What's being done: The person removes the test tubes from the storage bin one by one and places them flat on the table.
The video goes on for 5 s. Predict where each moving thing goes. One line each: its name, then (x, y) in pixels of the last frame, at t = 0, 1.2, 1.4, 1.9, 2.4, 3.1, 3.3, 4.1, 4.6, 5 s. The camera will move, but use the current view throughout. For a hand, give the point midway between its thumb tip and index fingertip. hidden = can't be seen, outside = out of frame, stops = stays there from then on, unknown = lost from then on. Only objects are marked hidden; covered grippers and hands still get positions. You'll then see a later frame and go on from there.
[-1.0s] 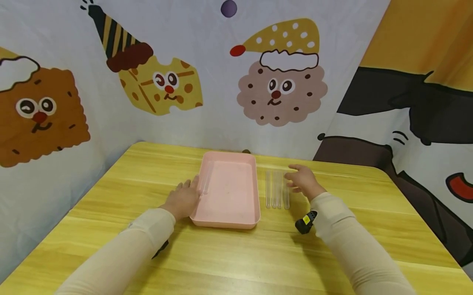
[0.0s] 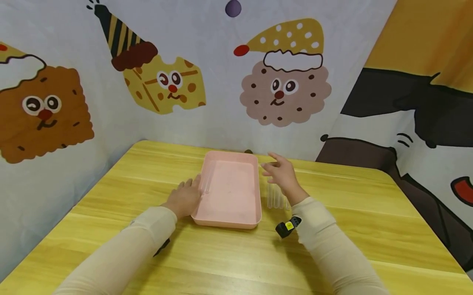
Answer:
right hand: (267, 157) (233, 151) (229, 152) (224, 156) (220, 159) (215, 166) (215, 166) (213, 168) (214, 169) (212, 175)

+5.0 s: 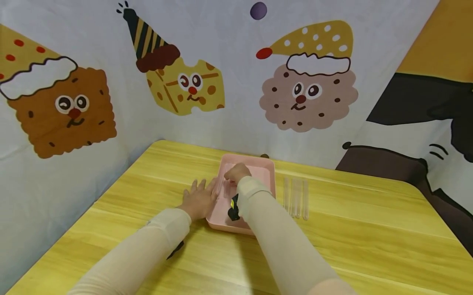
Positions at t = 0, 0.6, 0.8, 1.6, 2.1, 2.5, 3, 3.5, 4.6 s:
clear test tube: (226, 181) (229, 179) (231, 178) (246, 173) (252, 170) (262, 172) (277, 176) (288, 180) (309, 190)
right hand: (229, 178) (232, 170) (235, 169) (249, 163) (255, 162) (264, 163) (279, 166) (292, 169) (312, 180)

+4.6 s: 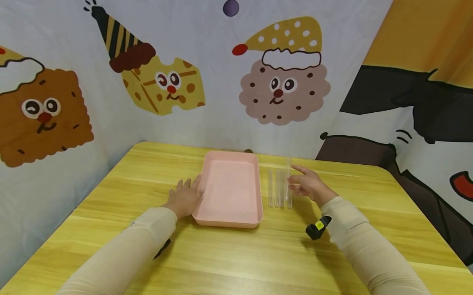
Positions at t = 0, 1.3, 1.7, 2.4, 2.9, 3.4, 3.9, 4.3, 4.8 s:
clear test tube: (289, 180) (297, 187) (297, 189) stops
right hand: (292, 171) (300, 181) (301, 183) (301, 184) (302, 184) (298, 176) (285, 162) (274, 158) (256, 155)

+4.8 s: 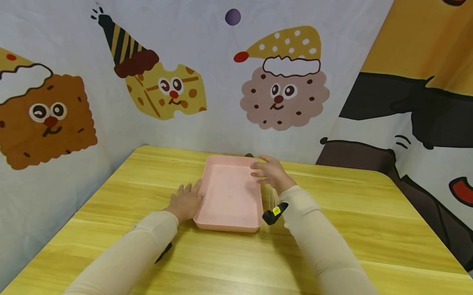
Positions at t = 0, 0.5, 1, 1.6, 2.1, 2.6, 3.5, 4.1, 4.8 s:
right hand: (256, 160) (243, 158) (231, 159) (223, 165) (217, 170) (214, 172) (210, 174) (210, 175) (218, 168)

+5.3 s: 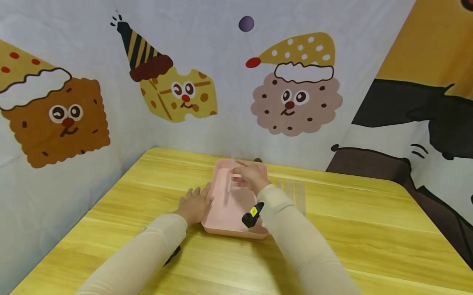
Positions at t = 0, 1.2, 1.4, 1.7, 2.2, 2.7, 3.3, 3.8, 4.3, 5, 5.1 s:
clear test tube: (231, 175) (254, 167) (260, 167) (267, 168) (280, 172) (292, 181) (308, 192) (316, 199) (315, 202) stops
right hand: (234, 165) (256, 160) (263, 159) (271, 160) (283, 164) (295, 171) (311, 182) (319, 189) (317, 193) stops

